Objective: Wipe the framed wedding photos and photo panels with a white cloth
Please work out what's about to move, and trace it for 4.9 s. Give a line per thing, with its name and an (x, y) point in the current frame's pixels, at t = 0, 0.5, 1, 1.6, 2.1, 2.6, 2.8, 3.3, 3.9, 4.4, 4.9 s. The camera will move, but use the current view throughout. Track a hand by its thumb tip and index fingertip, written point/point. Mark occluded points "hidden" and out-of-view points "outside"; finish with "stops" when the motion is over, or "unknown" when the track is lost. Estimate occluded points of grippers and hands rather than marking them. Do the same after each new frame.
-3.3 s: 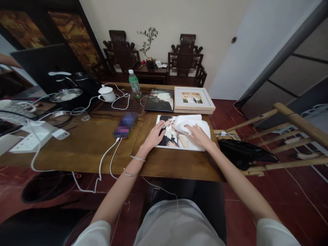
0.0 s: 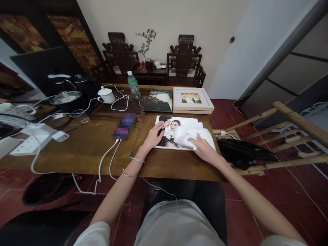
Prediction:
white cloth: (194, 136) (184, 125) (182, 123) (182, 133) (179, 117) (184, 143) (183, 127) (171, 140) (178, 117) (181, 116) (200, 143)
left hand: (165, 130)/(166, 124) (165, 131)/(166, 124) (165, 131)/(166, 124) (163, 129)/(166, 123) (163, 130)/(166, 123) (163, 130)/(166, 123) (163, 129)/(166, 123) (154, 121)/(160, 118) (164, 130)/(167, 125) stops
right hand: (195, 146)/(184, 142) (183, 131)/(175, 128) (181, 130)/(172, 127) (183, 141)/(173, 137) (178, 123)/(170, 119) (187, 153)/(176, 149) (183, 135)/(174, 132) (176, 151)/(164, 151) (174, 120)/(168, 118) (181, 119)/(174, 117) (205, 155)/(194, 151)

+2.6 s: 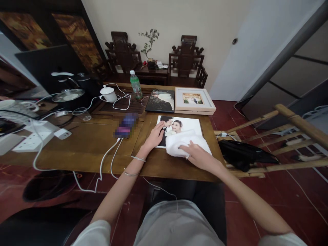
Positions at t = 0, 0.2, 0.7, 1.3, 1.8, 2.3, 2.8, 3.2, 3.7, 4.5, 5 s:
white cloth: (186, 143) (185, 127) (173, 141) (179, 117) (183, 116) (201, 144) (194, 123) (193, 125) (190, 133) (192, 145) (183, 120)
left hand: (164, 130)/(167, 123) (165, 129)/(168, 123) (156, 121)/(162, 118) (166, 130)/(168, 125) stops
right hand: (189, 153)/(177, 150) (184, 135)/(175, 132) (177, 151)/(165, 151) (176, 120)/(170, 118) (182, 119)/(176, 117) (206, 156)/(195, 152) (195, 126)/(190, 123) (194, 132)/(187, 128) (192, 141)/(182, 138) (194, 154)/(183, 151) (181, 123)/(176, 122)

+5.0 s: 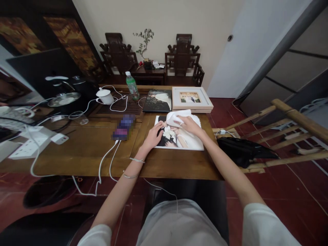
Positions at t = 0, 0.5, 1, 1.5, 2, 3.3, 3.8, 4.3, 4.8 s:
white cloth: (180, 119) (184, 134) (181, 129) (178, 117) (182, 143) (192, 125) (171, 117) (196, 133) (174, 132)
left hand: (163, 130)/(165, 125) (163, 130)/(166, 125) (163, 130)/(166, 125) (163, 130)/(166, 125) (163, 130)/(166, 125) (164, 130)/(166, 124) (164, 130)/(165, 125) (163, 128)/(165, 122) (142, 122)/(145, 113)
right hand: (179, 122)/(173, 122) (185, 144)/(174, 141) (179, 135)/(171, 132) (174, 120)/(169, 119) (185, 152)/(174, 151) (191, 132)/(184, 127) (169, 120)/(164, 117) (196, 142)/(187, 139) (163, 146)/(158, 140)

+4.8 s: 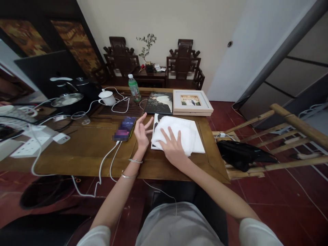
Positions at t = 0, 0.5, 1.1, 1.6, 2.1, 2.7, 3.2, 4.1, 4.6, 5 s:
white cloth: (174, 135) (211, 114) (206, 145) (216, 124) (200, 135) (195, 129) (196, 133) (198, 139) (196, 132) (197, 141)
white wedding photo panel with gold stand: (177, 133) (186, 114) (182, 129) (178, 135) (178, 135) (176, 133) stops
left hand: (143, 124)/(146, 116) (167, 131)/(168, 129) (161, 126)/(158, 124) (160, 127)/(157, 125) (161, 132)/(157, 128) (163, 132)/(164, 128) (162, 133)/(163, 128) stops
right hand: (163, 148)/(158, 142) (192, 124)/(196, 119) (207, 135)/(213, 131) (219, 141)/(213, 138) (203, 149)/(192, 148) (195, 142)/(185, 138) (198, 145)/(187, 142) (203, 151)/(191, 149) (197, 144)/(188, 142) (204, 152)/(193, 153)

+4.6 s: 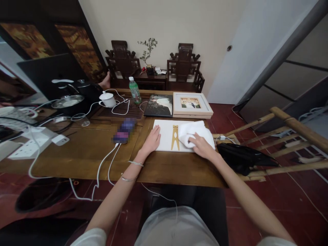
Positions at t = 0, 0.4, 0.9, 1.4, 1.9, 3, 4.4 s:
white cloth: (195, 135) (196, 144) (184, 129) (184, 139) (182, 130) (179, 143) (176, 122)
right hand: (197, 147)/(187, 144) (204, 155)/(193, 155) (184, 142)/(171, 138) (187, 152)/(173, 150) (180, 140)/(169, 137) (176, 156)/(166, 154) (170, 128)/(164, 128)

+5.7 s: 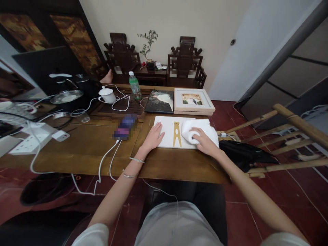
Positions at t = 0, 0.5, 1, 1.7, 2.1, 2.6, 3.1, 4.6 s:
white cloth: (199, 131) (199, 133) (196, 127) (201, 140) (193, 123) (194, 122) (199, 138) (180, 122)
right hand: (201, 144)/(190, 140) (203, 144)/(194, 144) (197, 133)/(191, 133) (204, 150)/(196, 151) (194, 126)/(189, 127) (193, 125)/(188, 125) (201, 144)/(194, 146) (175, 123)/(169, 122)

